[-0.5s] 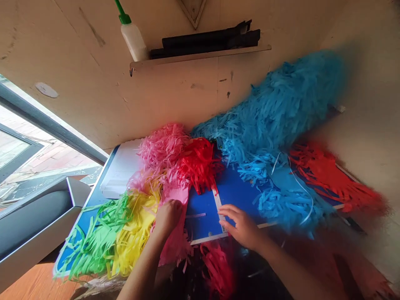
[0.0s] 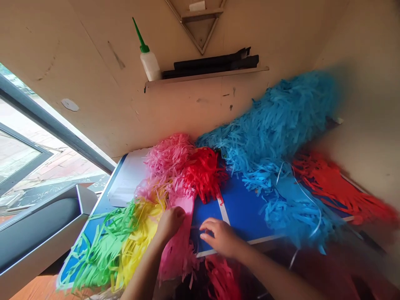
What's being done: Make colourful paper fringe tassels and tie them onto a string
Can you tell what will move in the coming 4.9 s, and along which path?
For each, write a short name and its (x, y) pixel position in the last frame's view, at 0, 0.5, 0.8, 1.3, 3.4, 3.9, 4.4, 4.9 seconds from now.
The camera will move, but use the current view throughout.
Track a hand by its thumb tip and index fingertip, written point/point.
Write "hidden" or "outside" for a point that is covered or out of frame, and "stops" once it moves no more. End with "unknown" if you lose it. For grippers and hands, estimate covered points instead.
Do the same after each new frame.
pink fringed tissue paper tassel: (182, 217) (182, 217) (183, 209) (183, 209) (178, 175) (232, 213) (229, 216) (228, 216)
left hand: (181, 214)/(183, 216) (178, 188)/(181, 191) (191, 213)/(186, 212) (191, 207)/(186, 209) (183, 192)/(184, 178) (226, 227)/(235, 214) (212, 232)/(221, 222) (214, 225)/(222, 215)
right hand: (202, 236)/(198, 232) (227, 257)/(220, 252) (223, 270)/(216, 265) (224, 274)/(217, 269) unknown

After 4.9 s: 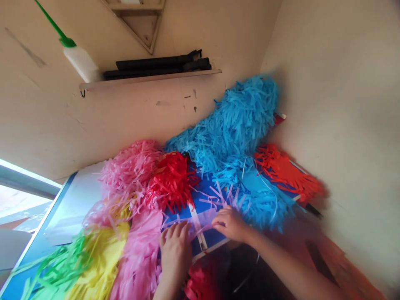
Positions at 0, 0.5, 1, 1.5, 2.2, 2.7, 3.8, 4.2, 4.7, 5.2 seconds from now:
pink fringed tissue paper tassel: (199, 223) (201, 224) (201, 223) (203, 219) stops
left hand: (185, 238)/(193, 224) (192, 221)/(193, 229) (194, 220)/(191, 227) (199, 228)/(202, 230) (193, 227)/(195, 226) (189, 220)/(189, 228) (194, 225)/(198, 227) (190, 225)/(189, 228) (190, 222)/(188, 228) (195, 225)/(201, 224)
right hand: (214, 224)/(212, 227) (208, 213)/(211, 217) (208, 213)/(211, 216) (211, 225)/(210, 222) (212, 215)/(213, 216) (210, 209)/(216, 212) (209, 212)/(210, 217) (214, 213)/(216, 214) (215, 211)/(218, 212) (211, 213)/(212, 214)

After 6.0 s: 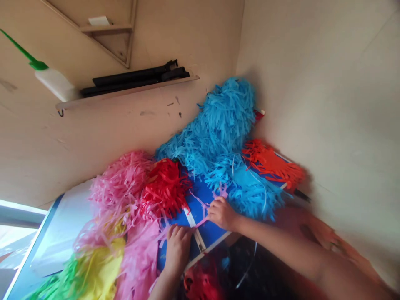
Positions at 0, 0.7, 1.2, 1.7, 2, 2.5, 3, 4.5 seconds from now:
pink fringed tissue paper tassel: (200, 223) (200, 225) (199, 225) (200, 240) (199, 262) (199, 259) (175, 255) (177, 268)
left hand: (190, 232)/(196, 229) (188, 228)/(189, 232) (195, 229)/(202, 228) (189, 239)/(197, 237) (192, 249)/(195, 245) (194, 246)/(196, 241) (176, 250)/(175, 248) (167, 251)/(175, 248)

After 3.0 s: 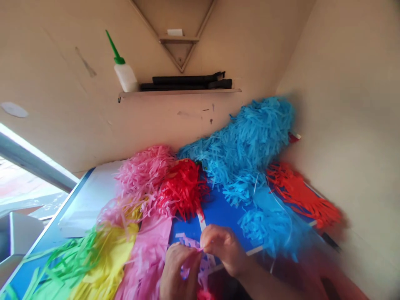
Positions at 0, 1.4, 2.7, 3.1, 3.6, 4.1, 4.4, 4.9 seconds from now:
pink fringed tissue paper tassel: (198, 260) (193, 275) (215, 286) (215, 284) (218, 289) (220, 285) (226, 279) (224, 278)
left hand: (196, 255)/(196, 253) (188, 253)/(191, 252) (219, 252)/(216, 258) (217, 259)/(219, 257) (221, 263)/(222, 263) (222, 255)/(218, 256) (222, 253)/(222, 251) (226, 256)/(225, 257)
right hand: (203, 247)/(204, 248) (203, 180)/(205, 179) (222, 249)/(222, 252) (222, 253)/(220, 254) (220, 255)/(224, 261) (223, 251)/(220, 257) (229, 246)/(225, 250) (244, 210)/(240, 212)

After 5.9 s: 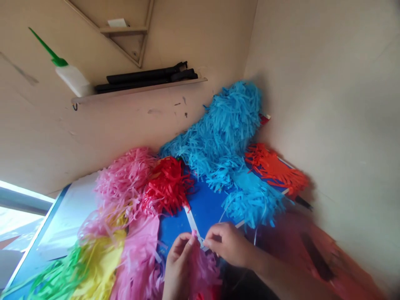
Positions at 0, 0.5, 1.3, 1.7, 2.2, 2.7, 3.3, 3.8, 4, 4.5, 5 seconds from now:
thin white ribbon string: (223, 214) (229, 212) (228, 214) (229, 210) (275, 204) (248, 202) stops
pink fringed tissue paper tassel: (201, 267) (201, 270) (203, 272) (205, 270) (194, 283) (202, 285) stops
yellow fringed tissue paper sheet: (101, 262) (101, 262) (101, 262) (101, 262) (101, 262) (101, 262) (101, 262) outside outside outside outside
left hand: (194, 237)/(192, 240) (195, 240)/(194, 242) (198, 242)/(196, 244) (205, 246)/(200, 247) (235, 276)/(235, 284) (109, 270)/(118, 267) (115, 256)/(113, 265) (119, 253)/(114, 262) (119, 253)/(113, 263) (112, 260)/(107, 268) (110, 260)/(108, 269)
right hand: (204, 241)/(206, 249) (203, 246)/(206, 254) (201, 242)/(206, 247) (211, 225)/(215, 233) unknown

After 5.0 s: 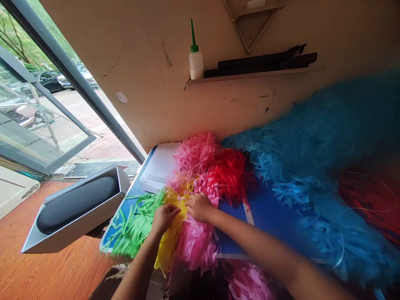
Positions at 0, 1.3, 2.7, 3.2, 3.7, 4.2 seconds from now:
yellow fringed tissue paper sheet: (175, 221) (260, 192) (268, 218) (272, 216) (270, 217) (264, 217)
left hand: (179, 209)/(177, 214) (244, 214)/(246, 207) (242, 231)/(249, 225) (242, 224)/(248, 227) (244, 226)/(248, 227) (238, 213)/(237, 221)
right hand: (187, 207)/(187, 206) (236, 189)/(235, 185) (265, 236)/(258, 230) (273, 215)/(275, 199) (267, 224)/(265, 199) (260, 215)/(263, 222)

